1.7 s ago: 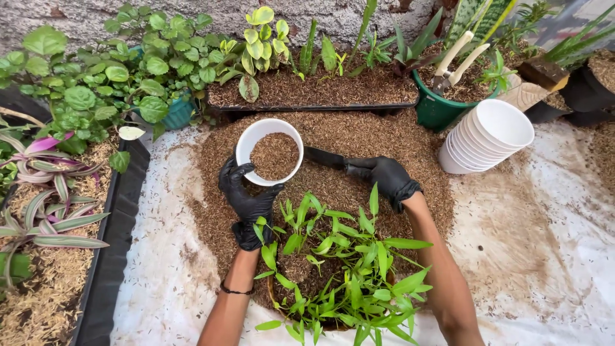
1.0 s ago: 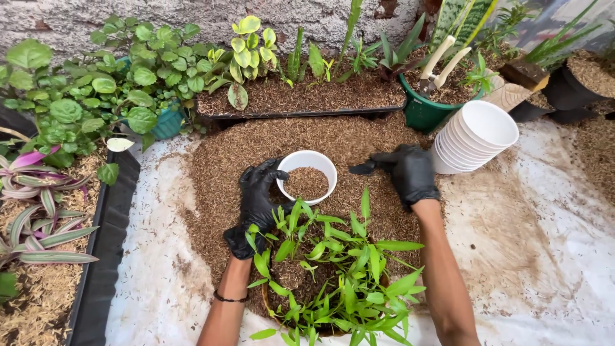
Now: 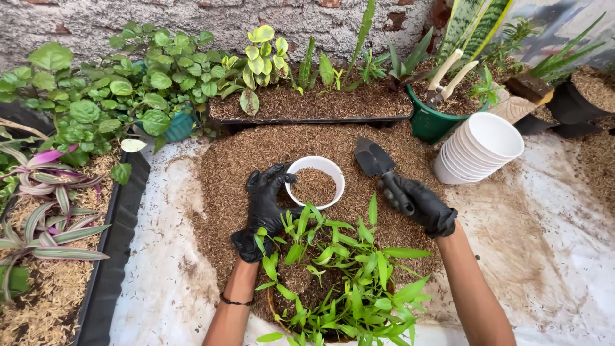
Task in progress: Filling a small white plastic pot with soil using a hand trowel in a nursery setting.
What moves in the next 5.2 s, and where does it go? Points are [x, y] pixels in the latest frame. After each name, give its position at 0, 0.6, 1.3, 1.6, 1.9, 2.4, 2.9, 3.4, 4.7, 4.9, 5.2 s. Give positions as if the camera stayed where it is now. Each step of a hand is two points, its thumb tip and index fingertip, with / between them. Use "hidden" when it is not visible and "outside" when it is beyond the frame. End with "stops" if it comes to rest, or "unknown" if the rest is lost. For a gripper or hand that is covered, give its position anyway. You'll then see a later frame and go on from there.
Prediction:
small white plastic pot: [315, 183] [316, 183] [317, 183] [316, 184] [317, 183] [315, 182] [315, 184] [314, 182] [314, 188] [313, 190] [309, 194]
black hand trowel: [385, 174] [359, 160] [360, 158] [345, 168] [349, 159] [347, 166] [359, 162] [352, 164] [350, 167] [348, 173] [345, 175]
left hand: [312, 209]/[295, 178] [311, 211]/[296, 179] [313, 211]/[298, 178] [314, 211]/[299, 173] [311, 211]/[299, 173] [312, 209]/[299, 175] [311, 211]/[298, 178] [312, 208]/[298, 177] [313, 211]/[295, 188] [312, 215]/[292, 196] [304, 219]/[283, 201]
right hand: [397, 180]/[383, 177] [343, 174]/[332, 168] [345, 162]/[338, 153] [333, 179]/[328, 161] [346, 162]/[334, 153] [352, 154]/[346, 152] [328, 175]/[330, 172] [347, 165]/[335, 162] [345, 173]/[328, 174] [343, 174]/[334, 171] [319, 203]/[316, 193]

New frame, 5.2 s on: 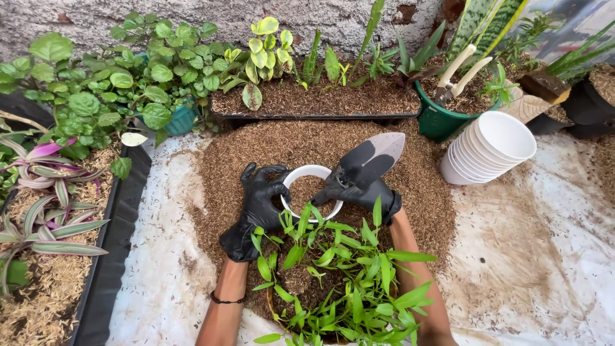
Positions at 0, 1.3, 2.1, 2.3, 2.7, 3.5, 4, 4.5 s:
small white plastic pot: [311, 193] [322, 188] stops
black hand trowel: [349, 175] [360, 166] [363, 161] [361, 163] [360, 162] [364, 163] [392, 154] [421, 182]
left hand: [306, 219]/[285, 200] [315, 217]/[300, 193] [317, 218]/[309, 177] [318, 218]/[309, 179] [318, 217]/[309, 180] [319, 217]/[309, 180] [318, 215]/[310, 177] [316, 212]/[308, 178]
right hand: [321, 203]/[319, 193] [333, 180]/[329, 169] [334, 179]/[337, 170] [334, 179]/[337, 165] [332, 177]/[335, 157] [351, 167]/[352, 151] [384, 145]/[382, 146] [422, 188]/[422, 177]

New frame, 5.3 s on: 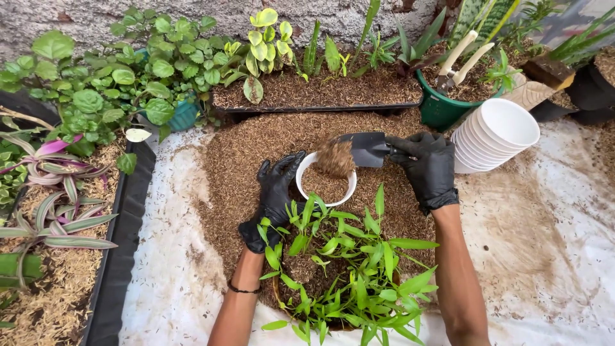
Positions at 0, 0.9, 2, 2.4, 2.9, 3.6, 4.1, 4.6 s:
black hand trowel: [384, 150] [385, 164] [359, 155] [370, 153] stops
left hand: [319, 208]/[302, 153] [320, 204]/[310, 171] [321, 207]/[311, 166] stops
right hand: [389, 153]/[394, 136] [386, 169]/[378, 171] [345, 158]/[336, 152] [350, 159]/[339, 151] [344, 166]/[330, 157] [362, 158]/[347, 151] [351, 167]/[344, 158] [365, 155]/[347, 154]

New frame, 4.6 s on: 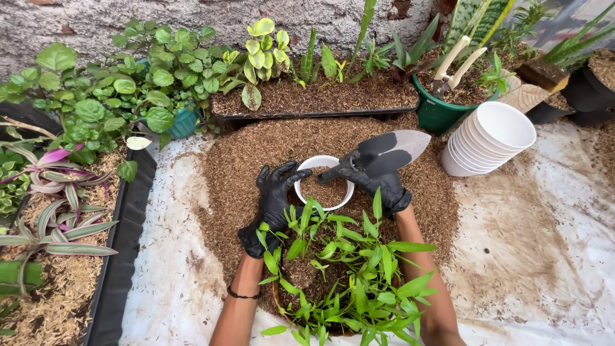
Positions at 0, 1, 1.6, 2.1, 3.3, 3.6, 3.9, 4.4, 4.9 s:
black hand trowel: [364, 159] [370, 158] [367, 156] [357, 160] [355, 161] [353, 165] [358, 162] [366, 154] [367, 157]
left hand: [320, 214]/[310, 171] [321, 213]/[309, 163] [320, 213]/[309, 164] [319, 211]/[307, 162] stops
right hand: [364, 160]/[345, 159] [357, 158]/[355, 140] [347, 167]/[346, 151] [344, 170]/[344, 148] [330, 180]/[333, 162] [330, 179]/[334, 154] [341, 173]/[344, 152] [365, 155]/[346, 153] [358, 163]/[359, 146]

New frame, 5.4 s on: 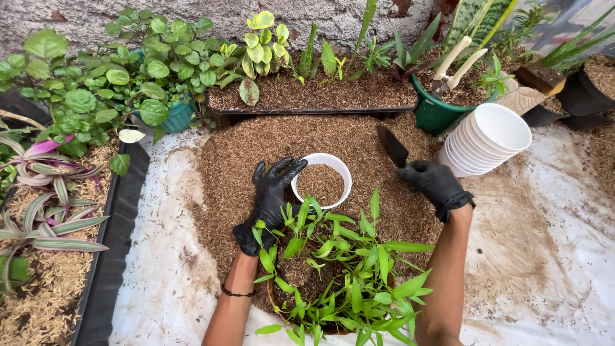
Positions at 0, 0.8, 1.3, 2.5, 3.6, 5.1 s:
black hand trowel: [404, 165] [375, 168] [397, 162] [388, 148] [385, 163] [385, 163]
right hand: [398, 172]/[399, 172] [375, 179]/[375, 170] [400, 168]/[416, 169] [391, 152]/[395, 140] [322, 187]/[313, 181] [312, 194]/[310, 148]

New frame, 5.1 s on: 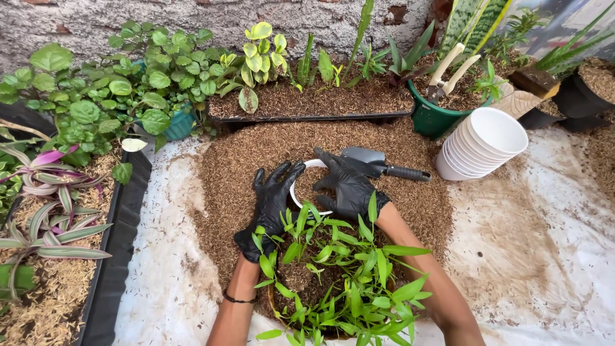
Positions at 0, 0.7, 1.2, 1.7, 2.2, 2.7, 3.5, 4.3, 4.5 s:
right hand: [311, 200]/[308, 154] [308, 198]/[303, 155] [313, 196]/[306, 182] [313, 200]/[308, 186] [307, 200]/[302, 179] [313, 199]/[306, 182] [312, 199]/[305, 166] [313, 195]/[304, 161] [317, 194]/[312, 183]

